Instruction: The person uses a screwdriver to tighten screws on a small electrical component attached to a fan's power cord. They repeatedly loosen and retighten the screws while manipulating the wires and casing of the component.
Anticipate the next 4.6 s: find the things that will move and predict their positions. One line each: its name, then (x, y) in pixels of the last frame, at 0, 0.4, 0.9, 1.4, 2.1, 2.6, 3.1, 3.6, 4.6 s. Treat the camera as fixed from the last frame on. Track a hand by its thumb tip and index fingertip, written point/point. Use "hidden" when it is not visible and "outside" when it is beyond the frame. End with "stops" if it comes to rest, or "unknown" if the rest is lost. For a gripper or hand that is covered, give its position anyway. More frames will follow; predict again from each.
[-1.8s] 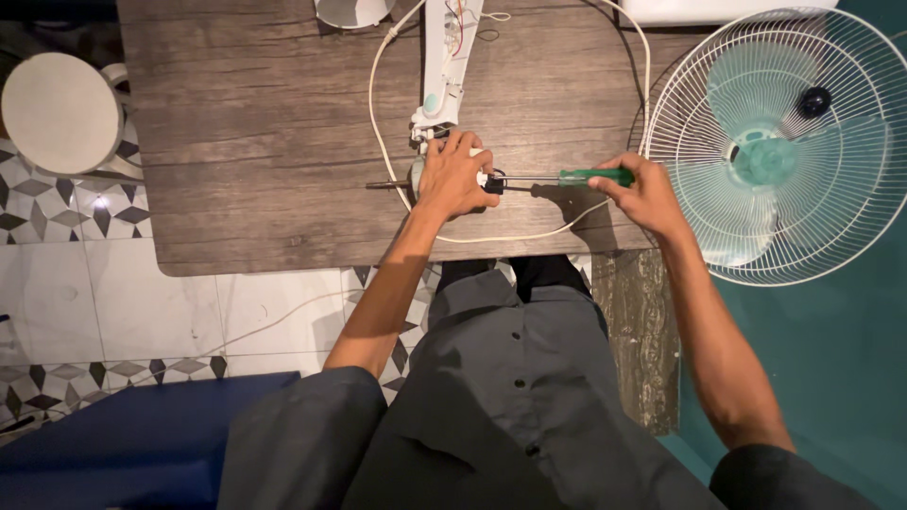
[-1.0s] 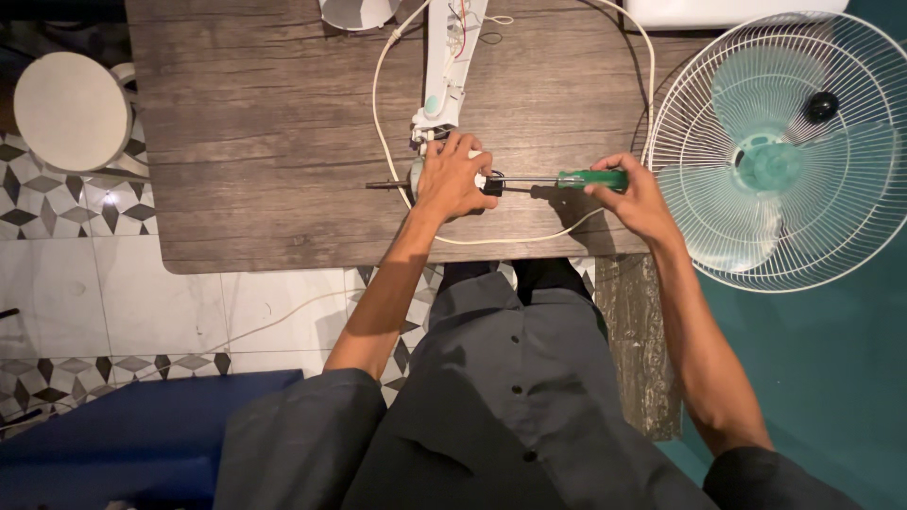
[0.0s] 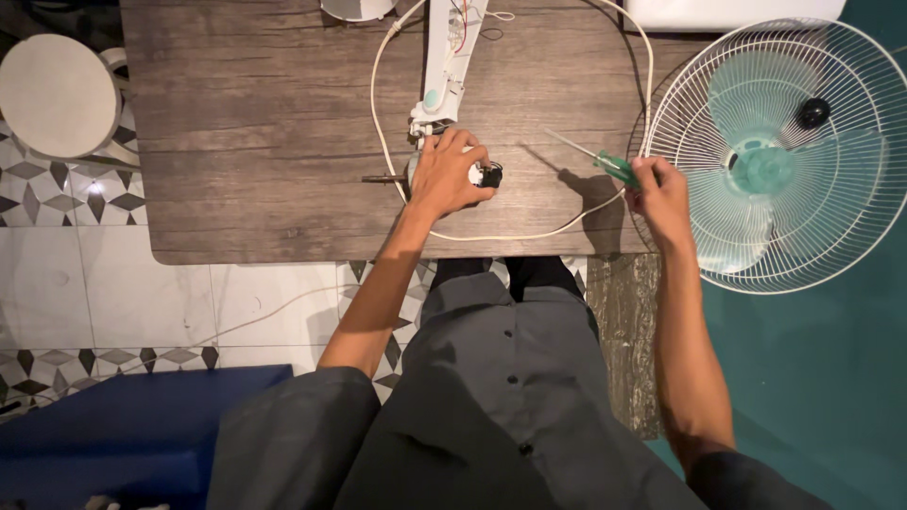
green-handled screwdriver: (601, 160) (556, 164) (532, 167) (565, 179) stops
fan motor with shaft: (442, 173) (441, 174) (437, 176) (440, 175) (437, 177) (438, 175) (441, 178) (447, 176) (459, 166)
left hand: (490, 194)/(484, 170) (499, 193)/(486, 166) (498, 195)/(480, 167) (490, 190)/(483, 164) (490, 193)/(473, 165) (492, 194)/(477, 164) (492, 196)/(477, 164) (493, 190)/(483, 164) (471, 148)/(470, 148)
right hand: (636, 162)/(629, 173) (578, 182)/(586, 176) (518, 178)/(534, 161) (497, 169)/(492, 171) (496, 169)/(490, 165) (497, 166)/(493, 166) (497, 169)/(493, 168) (526, 156)/(523, 153) (496, 157)/(492, 136)

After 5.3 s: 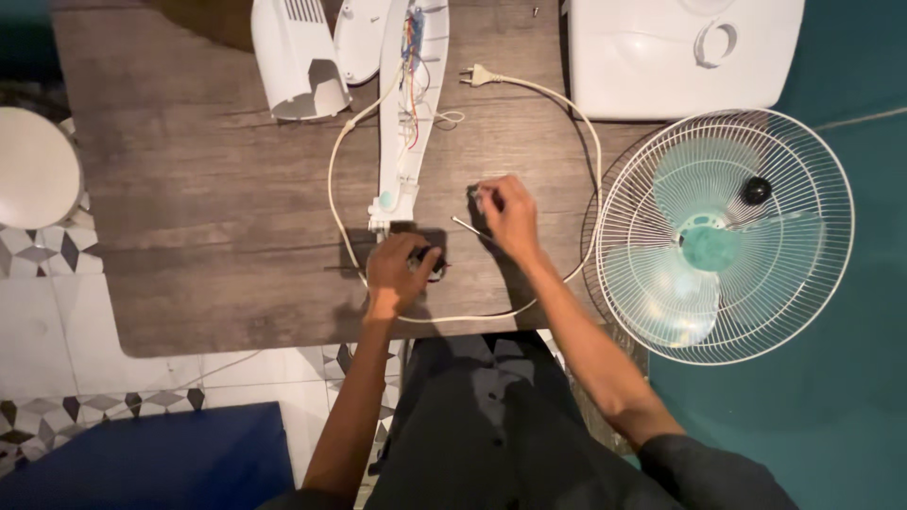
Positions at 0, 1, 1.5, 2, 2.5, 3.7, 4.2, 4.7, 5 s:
left hand: (439, 248)/(425, 244) (450, 259)/(428, 256) (452, 266)/(431, 260) (452, 273)/(435, 264) (446, 276)/(428, 270) (448, 271)/(428, 263) (443, 269)/(428, 262) (438, 265)/(426, 254) (443, 259)/(431, 247)
right hand: (483, 192)/(483, 186) (514, 58)/(517, 53) (423, 64)/(451, 34) (408, 67)/(450, 23) (435, 49)/(464, 18) outside outside (506, 176)/(501, 178) (507, 225)/(502, 220)

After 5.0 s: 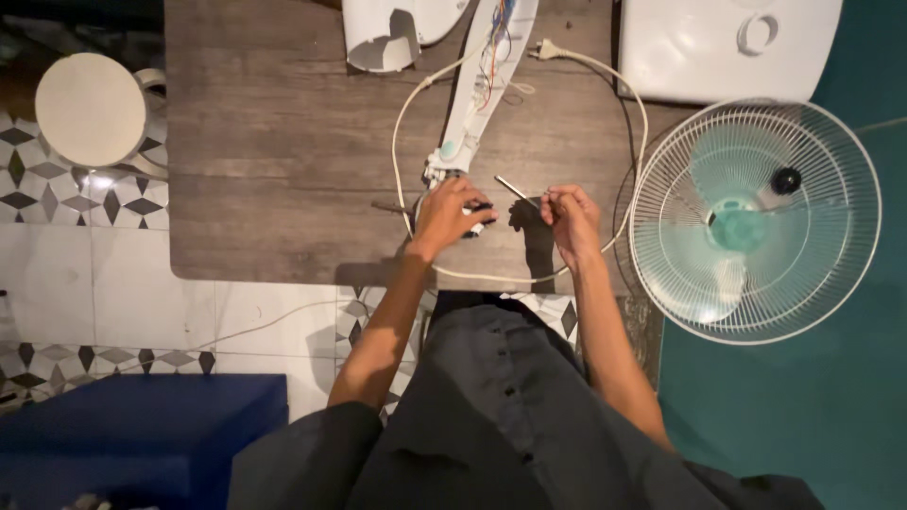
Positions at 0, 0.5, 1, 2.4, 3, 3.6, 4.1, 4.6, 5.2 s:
fan motor with shaft: (449, 214) (459, 223) (462, 226) (467, 230) stops
small black capacitor: (480, 210) (493, 221) (503, 234) (509, 233) (509, 233) (516, 238) (543, 227) (527, 236) (516, 236)
left hand: (494, 216)/(483, 205) (498, 233)/(495, 214) (504, 233)/(501, 217) (488, 253)/(493, 210) (497, 244)/(491, 198) (503, 248)/(496, 204) (505, 246)/(496, 200) (503, 246)/(498, 202) (507, 250)/(509, 205)
right hand: (558, 195)/(554, 190) (541, 224)/(536, 217) (524, 228)/(518, 223) (523, 234)/(525, 235) (513, 241)/(524, 213) (505, 242)/(506, 209) (548, 217)/(543, 215) (530, 234)/(535, 211) (513, 237)/(519, 210)

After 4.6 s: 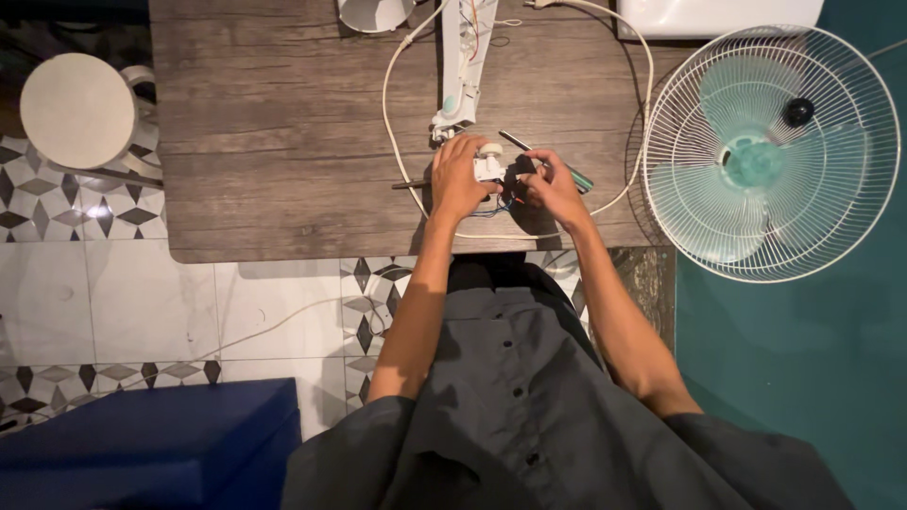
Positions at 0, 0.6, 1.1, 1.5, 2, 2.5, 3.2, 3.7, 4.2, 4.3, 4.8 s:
left hand: (499, 190)/(487, 143) (504, 191)/(499, 142) (507, 185)/(499, 150) stops
right hand: (525, 179)/(526, 156) (508, 183)/(510, 153) (519, 170)/(505, 152) (542, 173)/(531, 169) (527, 164)/(529, 168) (524, 174)/(519, 167) (515, 172)/(516, 163) (514, 172)/(511, 164) (512, 176)/(509, 173) (514, 175)/(510, 173) (524, 174)/(514, 171)

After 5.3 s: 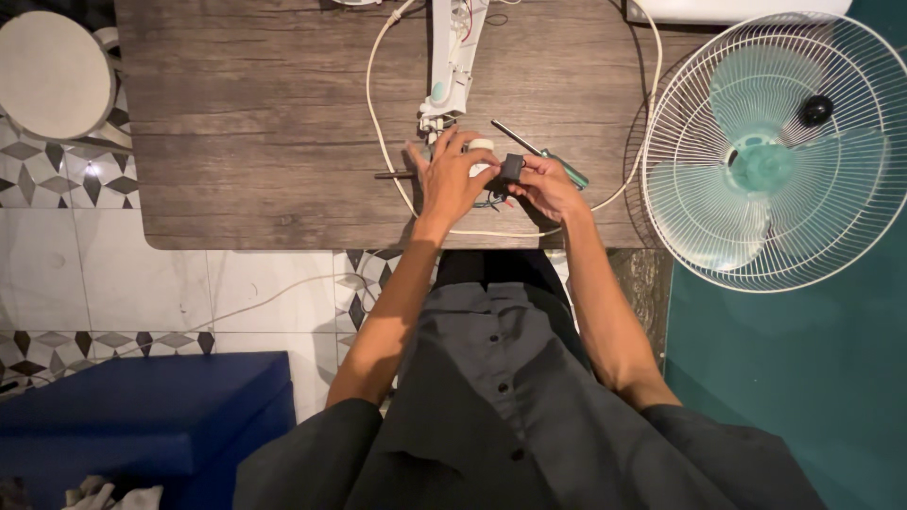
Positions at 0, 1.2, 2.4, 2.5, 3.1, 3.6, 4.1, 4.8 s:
left hand: (495, 172)/(494, 167) (491, 169)/(485, 164) (493, 171)/(486, 169) (493, 173)/(486, 169) (488, 182)/(489, 159) (490, 180)/(490, 159) (504, 190)/(500, 143) (507, 190)/(509, 157)

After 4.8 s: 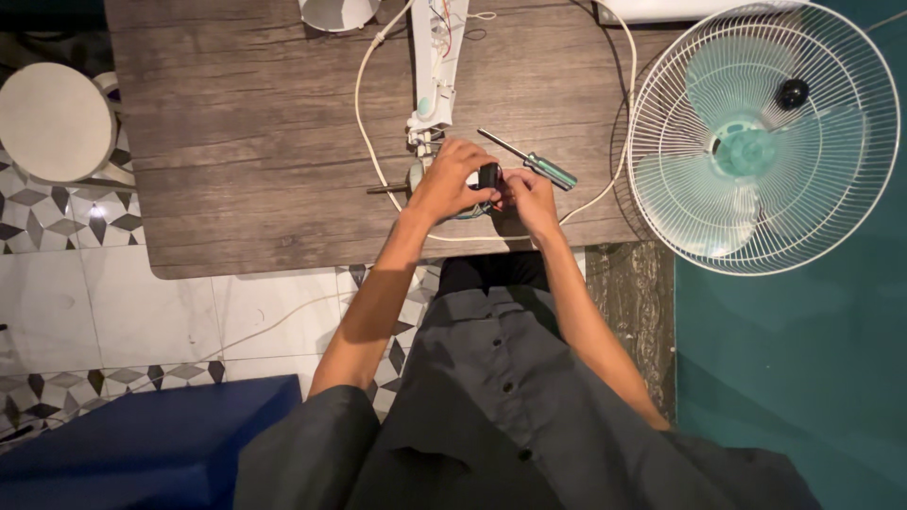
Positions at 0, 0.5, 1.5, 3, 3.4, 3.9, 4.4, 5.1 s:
fan motor with shaft: (446, 180) (446, 179) (429, 182) (421, 185) (422, 184) (432, 186) (447, 180) (429, 192)
small black capacitor: (489, 176) (484, 175) (462, 179) (462, 179) (466, 181) (474, 178) (459, 163) (420, 152)
left hand: (493, 197)/(492, 165) (493, 193)/(497, 159) (472, 197)/(472, 165) (440, 223)/(444, 154) (442, 208)/(442, 149) (450, 205)/(452, 153) (464, 194)/(441, 138) (425, 164)/(418, 125)
right hand: (507, 176)/(495, 179) (503, 182)/(491, 180) (482, 183)/(471, 182) (474, 181)/(463, 178) (473, 184)/(461, 180) (483, 180)/(475, 180) (476, 155)/(465, 156) (450, 153)/(444, 154)

